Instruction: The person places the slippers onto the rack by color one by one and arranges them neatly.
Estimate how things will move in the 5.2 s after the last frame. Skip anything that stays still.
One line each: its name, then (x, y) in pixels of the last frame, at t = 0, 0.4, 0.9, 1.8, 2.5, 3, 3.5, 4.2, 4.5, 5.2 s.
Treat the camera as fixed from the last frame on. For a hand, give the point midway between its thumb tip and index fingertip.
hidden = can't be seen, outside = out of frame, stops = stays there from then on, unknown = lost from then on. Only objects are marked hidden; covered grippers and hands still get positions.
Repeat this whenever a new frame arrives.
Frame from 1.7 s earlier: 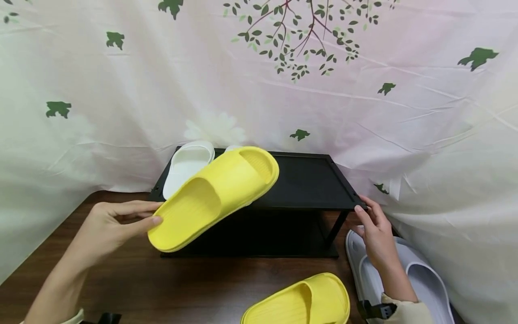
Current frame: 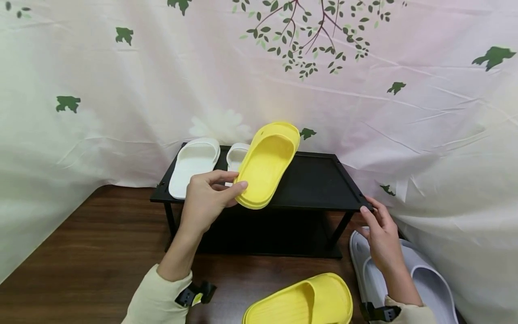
yellow slipper: (268, 165) (273, 166) (275, 168) (281, 171) (288, 173) (290, 174) stops
left hand: (247, 181) (255, 178) (260, 175) (273, 181) (288, 186) (292, 191) (294, 193) (294, 195) (293, 191) (253, 170)
right hand: (370, 203) (369, 204) (369, 203) (370, 204) (370, 203) (370, 203) (370, 203) (370, 203) (373, 204) (391, 206)

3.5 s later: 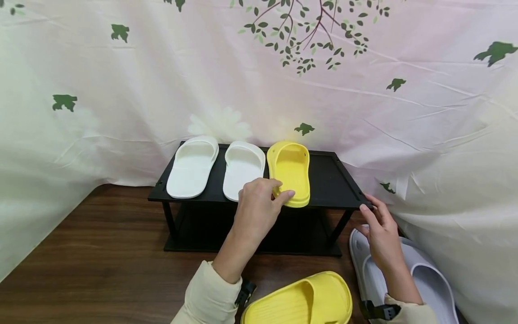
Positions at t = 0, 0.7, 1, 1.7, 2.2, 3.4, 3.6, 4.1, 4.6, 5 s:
left hand: (292, 191) (293, 193) (291, 189) (251, 168) (211, 163) (160, 177) (159, 181) (161, 185) stops
right hand: (369, 201) (369, 201) (372, 202) (391, 204) (408, 211) (406, 240) (398, 243) (377, 250) (361, 263) (349, 268)

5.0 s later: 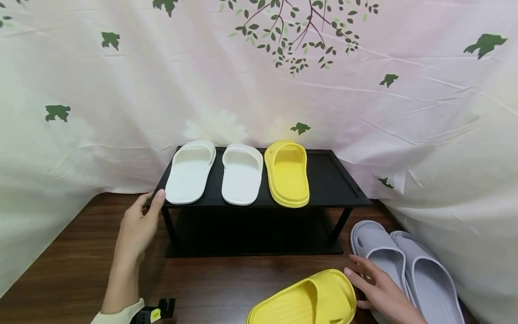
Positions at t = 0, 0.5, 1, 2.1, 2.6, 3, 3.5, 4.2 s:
yellow slipper: (304, 301) (302, 299) (301, 295) (315, 284) (328, 276) (340, 267) (344, 258) (346, 237)
right hand: (351, 265) (344, 279) (344, 270) (359, 254) (373, 238) (383, 225) (390, 210) (388, 189)

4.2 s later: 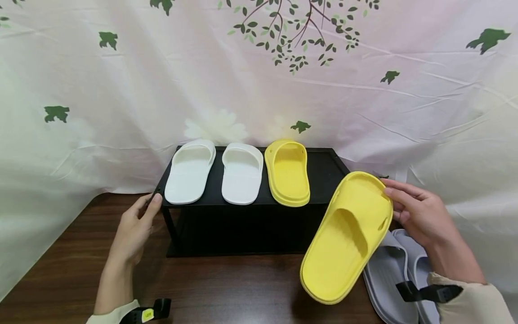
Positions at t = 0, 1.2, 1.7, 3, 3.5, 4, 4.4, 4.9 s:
yellow slipper: (347, 237) (345, 198) (340, 186) (333, 177) stops
right hand: (389, 187) (361, 147) (354, 141) (338, 137) (335, 140) (335, 143) (335, 142) (341, 136)

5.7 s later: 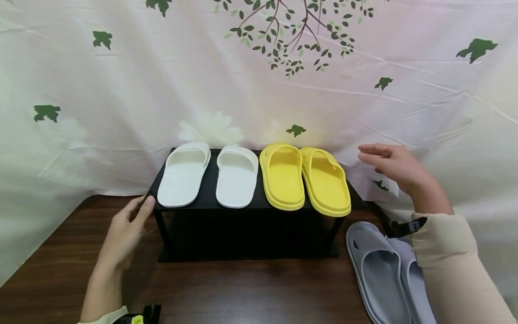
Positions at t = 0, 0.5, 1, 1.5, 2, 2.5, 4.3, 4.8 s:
gray slipper: (413, 283) (413, 283) (413, 283) (413, 283) (413, 283) (413, 283) (424, 280) (426, 270)
right hand: (365, 152) (391, 176) (425, 208) (449, 239) (447, 254) (444, 265) (442, 284) (440, 269)

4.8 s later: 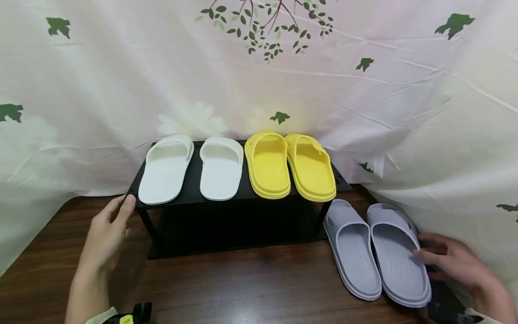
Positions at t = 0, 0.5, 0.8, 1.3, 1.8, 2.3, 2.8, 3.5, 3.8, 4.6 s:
gray slipper: (399, 254) (396, 237) (392, 231) (386, 221) (384, 215) (385, 211) (366, 212) (343, 219) (329, 223) (305, 234)
right hand: (423, 247) (425, 231) (421, 225) (419, 220) (420, 217) (422, 215) (406, 218) (381, 225) (368, 226) (341, 234)

